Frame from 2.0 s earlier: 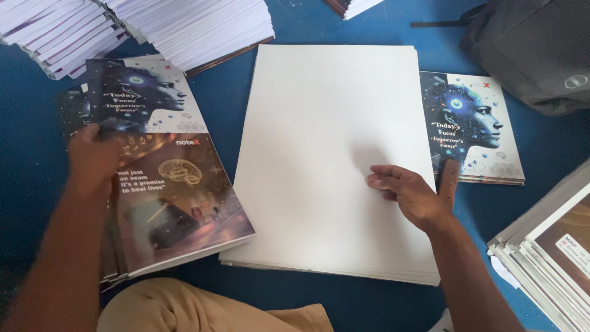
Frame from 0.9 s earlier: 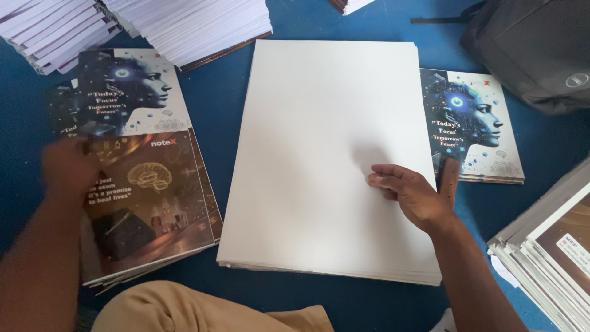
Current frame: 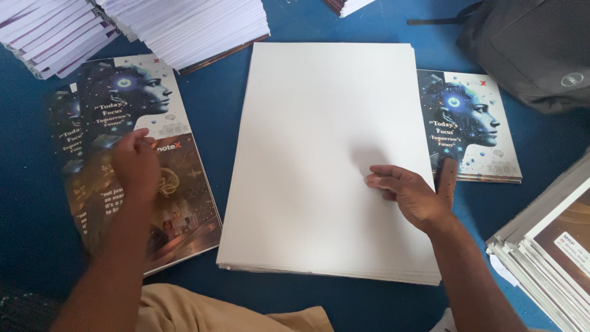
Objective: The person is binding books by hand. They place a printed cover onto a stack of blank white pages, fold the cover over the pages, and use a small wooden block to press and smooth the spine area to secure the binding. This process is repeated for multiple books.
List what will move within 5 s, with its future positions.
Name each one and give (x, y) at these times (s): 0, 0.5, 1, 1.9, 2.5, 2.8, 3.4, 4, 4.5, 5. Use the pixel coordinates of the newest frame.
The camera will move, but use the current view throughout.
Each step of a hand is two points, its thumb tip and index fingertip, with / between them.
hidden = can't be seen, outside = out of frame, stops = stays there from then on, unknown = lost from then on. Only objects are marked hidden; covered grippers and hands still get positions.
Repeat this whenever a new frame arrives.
large cover sheet with white back: (330, 154) (330, 154) (330, 154) (330, 154) (330, 154) (339, 153) (349, 153) (366, 154) (384, 155) (395, 155)
left hand: (142, 142)/(148, 132) (193, 151)/(204, 141) (239, 163)/(238, 150) (259, 176)/(256, 164) (259, 177)/(256, 164) (259, 177)/(256, 164) (264, 178)/(258, 160) (284, 180)/(274, 159) (296, 183)/(287, 161) (303, 183)/(294, 161)
right hand: (373, 180)/(371, 172) (375, 180)/(372, 172) (376, 179)/(373, 171) (392, 186)/(426, 164) (391, 187)/(439, 171) (395, 187)/(443, 171) (435, 172)/(447, 167) (465, 172)/(481, 164) (487, 172)/(500, 164) (490, 165)/(506, 157)

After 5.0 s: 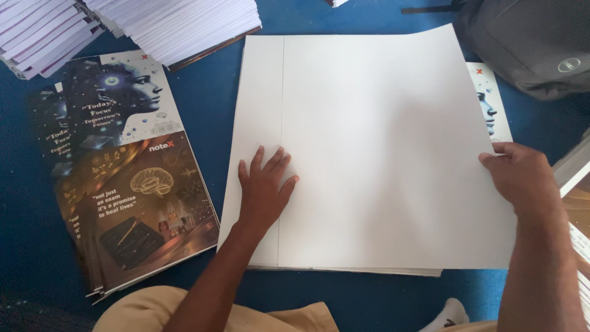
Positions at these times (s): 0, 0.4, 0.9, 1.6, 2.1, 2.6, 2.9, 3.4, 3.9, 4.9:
large cover sheet with white back: (387, 148) (384, 147) (375, 147) (374, 144) (370, 140) (358, 143) (348, 145) (336, 145) stops
left hand: (295, 179)/(286, 157) (296, 179)/(287, 157) (297, 180)/(288, 157) (297, 179)/(288, 157) (295, 179)/(288, 158) (295, 180)/(295, 165) (294, 179)/(296, 169) (300, 170)/(297, 172) (297, 169)/(290, 171) (295, 171)/(278, 145)
right hand: (482, 156)/(497, 147) (477, 142)/(471, 143) (428, 149)/(430, 124) (379, 162)/(413, 125) (353, 171)/(387, 122) (336, 177)/(369, 127) (325, 182)/(355, 133) (311, 182)/(340, 133) (344, 152)/(355, 119) (346, 156)/(372, 122)

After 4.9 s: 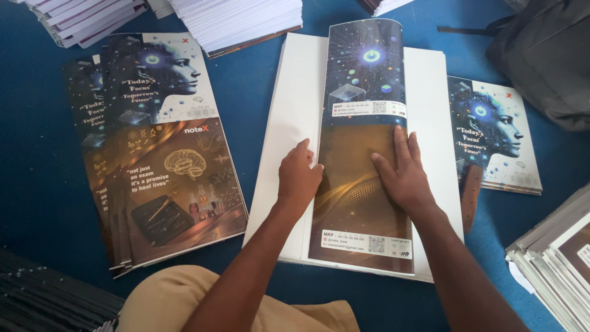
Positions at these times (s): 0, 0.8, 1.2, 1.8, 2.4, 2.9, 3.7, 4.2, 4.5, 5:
left hand: (321, 167)/(307, 140) (320, 169)/(308, 141) (318, 169)/(310, 141) (318, 169)/(310, 143) (315, 170)/(310, 143) (330, 174)/(329, 155) (349, 154)/(337, 132) stops
right hand: (375, 157)/(402, 127) (368, 159)/(394, 128) (367, 160)/(392, 130) (367, 158)/(392, 129) (367, 160)/(392, 131) (365, 162)/(387, 134) stops

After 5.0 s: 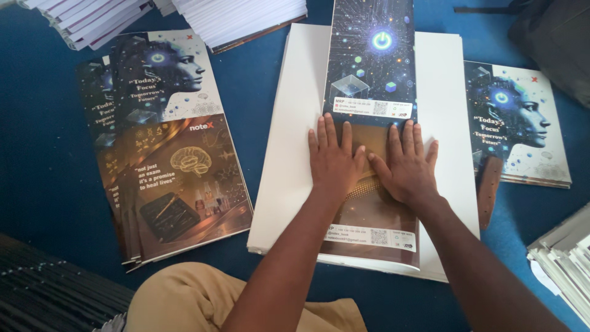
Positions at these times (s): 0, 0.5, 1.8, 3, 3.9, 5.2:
small wooden block: (489, 191) (489, 191) (483, 191) (413, 162) (416, 131) (412, 93)
right hand: (372, 156)/(397, 126) (376, 160)/(398, 128) (478, 189)/(493, 201) (412, 173)/(412, 152) (417, 141)/(415, 122) (413, 105)/(413, 88)

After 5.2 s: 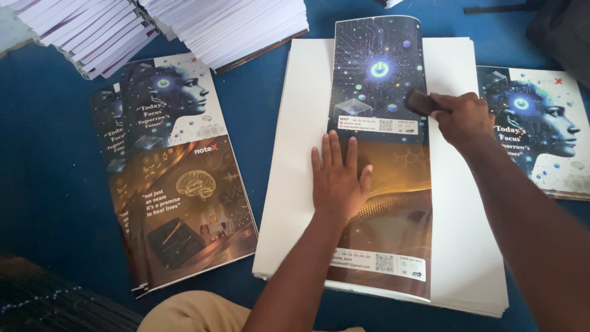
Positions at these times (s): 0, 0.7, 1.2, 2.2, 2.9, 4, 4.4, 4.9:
small wooden block: (427, 105) (426, 88) (428, 76) (424, 56) (425, 52) (418, 76) (418, 87) (416, 99)
right hand: (433, 114)/(432, 95) (430, 98)/(432, 81) (431, 86)/(435, 69) (426, 65)/(431, 50) (425, 62)/(430, 47) (423, 84)/(425, 68) (423, 94)/(424, 76) (422, 108)/(422, 89)

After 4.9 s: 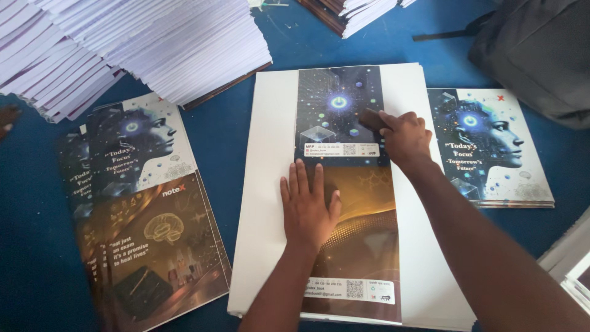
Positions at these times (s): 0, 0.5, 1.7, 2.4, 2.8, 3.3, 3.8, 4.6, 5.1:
small wooden block: (377, 123) (379, 135) (383, 179) (384, 205) (385, 223) (387, 242) (388, 267) (394, 300) (399, 316)
right hand: (383, 131)/(381, 113) (385, 144)/(383, 126) (390, 189)/(384, 167) (396, 216)/(386, 196) (397, 232)/(388, 212) (399, 251)/(389, 230) (402, 273)/(388, 256) (403, 296)/(386, 281) (411, 307)/(404, 304)

